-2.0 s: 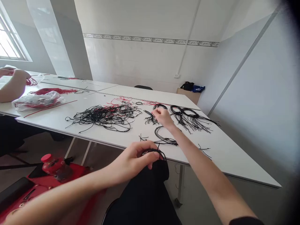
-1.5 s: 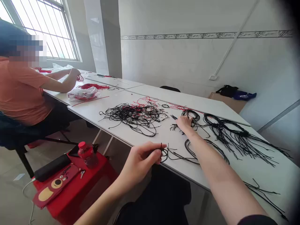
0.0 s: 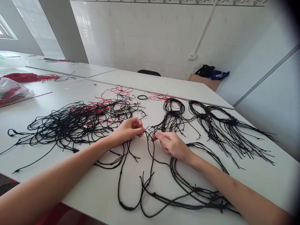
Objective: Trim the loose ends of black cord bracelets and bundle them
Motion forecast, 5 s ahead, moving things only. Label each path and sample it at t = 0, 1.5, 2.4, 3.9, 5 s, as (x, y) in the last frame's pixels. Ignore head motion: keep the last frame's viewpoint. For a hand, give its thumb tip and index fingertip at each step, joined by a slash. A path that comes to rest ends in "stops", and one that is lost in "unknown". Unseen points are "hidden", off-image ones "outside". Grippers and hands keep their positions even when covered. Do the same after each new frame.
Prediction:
left hand: (147, 130)/(141, 127) (149, 132)/(145, 128) (149, 133)/(146, 130) (151, 138)/(154, 133) (152, 136)/(154, 136)
right hand: (155, 132)/(153, 142) (154, 131)/(157, 143) (154, 131)/(158, 143) stops

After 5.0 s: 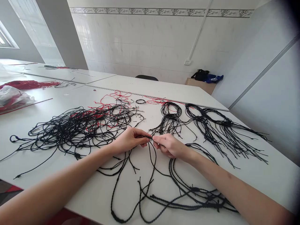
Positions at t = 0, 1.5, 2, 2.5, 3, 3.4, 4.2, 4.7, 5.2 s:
black thread snips: (155, 140) (160, 136) (160, 139) (167, 126) (171, 124) (154, 136) (155, 140) stops
black cord bracelet: (134, 176) (136, 175) (135, 170) (148, 159) (151, 157) (155, 150) (155, 155) (156, 156) (157, 158)
left hand: (150, 139)/(153, 139) (151, 137)/(149, 136) (149, 133)/(147, 135) (147, 127)/(143, 130) (150, 135)/(146, 131) (147, 131)/(144, 128) (149, 136)/(147, 132) (150, 137)/(148, 132) (149, 138)/(152, 135)
right hand: (151, 137)/(158, 147) (152, 141)/(156, 144) (150, 142)/(154, 146) (166, 133)/(166, 136) (167, 118)/(164, 122) (155, 133)/(156, 142) (153, 135)/(157, 145) stops

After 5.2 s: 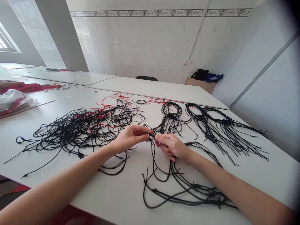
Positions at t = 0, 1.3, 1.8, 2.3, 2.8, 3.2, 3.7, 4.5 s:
black thread snips: (156, 139) (160, 140) (159, 140) (160, 141) (162, 133) (154, 117) (149, 113) (149, 113)
black cord bracelet: (158, 156) (157, 149) (156, 148) (155, 149) (157, 146) (154, 143) (153, 142) (154, 146)
left hand: (150, 137)/(153, 134) (148, 134)/(150, 124) (145, 128)/(145, 118) (146, 131)/(139, 113) (144, 128)/(139, 116) (143, 126)/(138, 114) (143, 129)/(139, 113) (147, 134)/(145, 138)
right hand: (155, 136)/(159, 146) (156, 134)/(159, 144) (156, 133)/(158, 144) (156, 134)/(158, 144) (162, 130)/(161, 136) (150, 119)/(153, 122) (144, 126)/(144, 130) (146, 128)/(148, 132)

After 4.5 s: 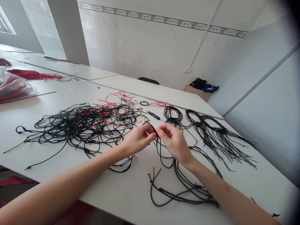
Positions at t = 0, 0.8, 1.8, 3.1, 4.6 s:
black cord bracelet: (162, 147) (161, 147) (162, 136) (148, 160) hidden
left hand: (155, 135)/(153, 138) (151, 135)/(151, 140) (151, 125)/(156, 125) (162, 132)/(161, 143) unknown
right hand: (156, 129)/(156, 133) (157, 130)/(158, 135) (163, 130)/(162, 134) (164, 134)/(163, 140) unknown

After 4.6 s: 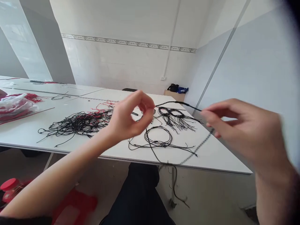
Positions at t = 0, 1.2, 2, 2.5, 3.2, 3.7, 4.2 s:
black cord bracelet: (176, 134) (160, 139) stops
black cord bracelet: hidden hidden hidden (66, 130) (65, 114) (76, 100) (90, 105)
left hand: (150, 111)/(153, 111) (143, 143)/(144, 144) (107, 133)/(111, 132) (76, 127)/(73, 125) (68, 98)/(66, 98) (68, 84)/(71, 82) (92, 93)/(96, 94)

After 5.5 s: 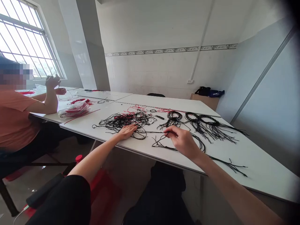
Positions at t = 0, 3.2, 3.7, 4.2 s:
black cord bracelet: (148, 133) hidden (215, 214) (237, 208)
left hand: (137, 130)/(137, 126) (132, 111)/(131, 108) (202, 187)/(206, 183) (234, 198)/(225, 202)

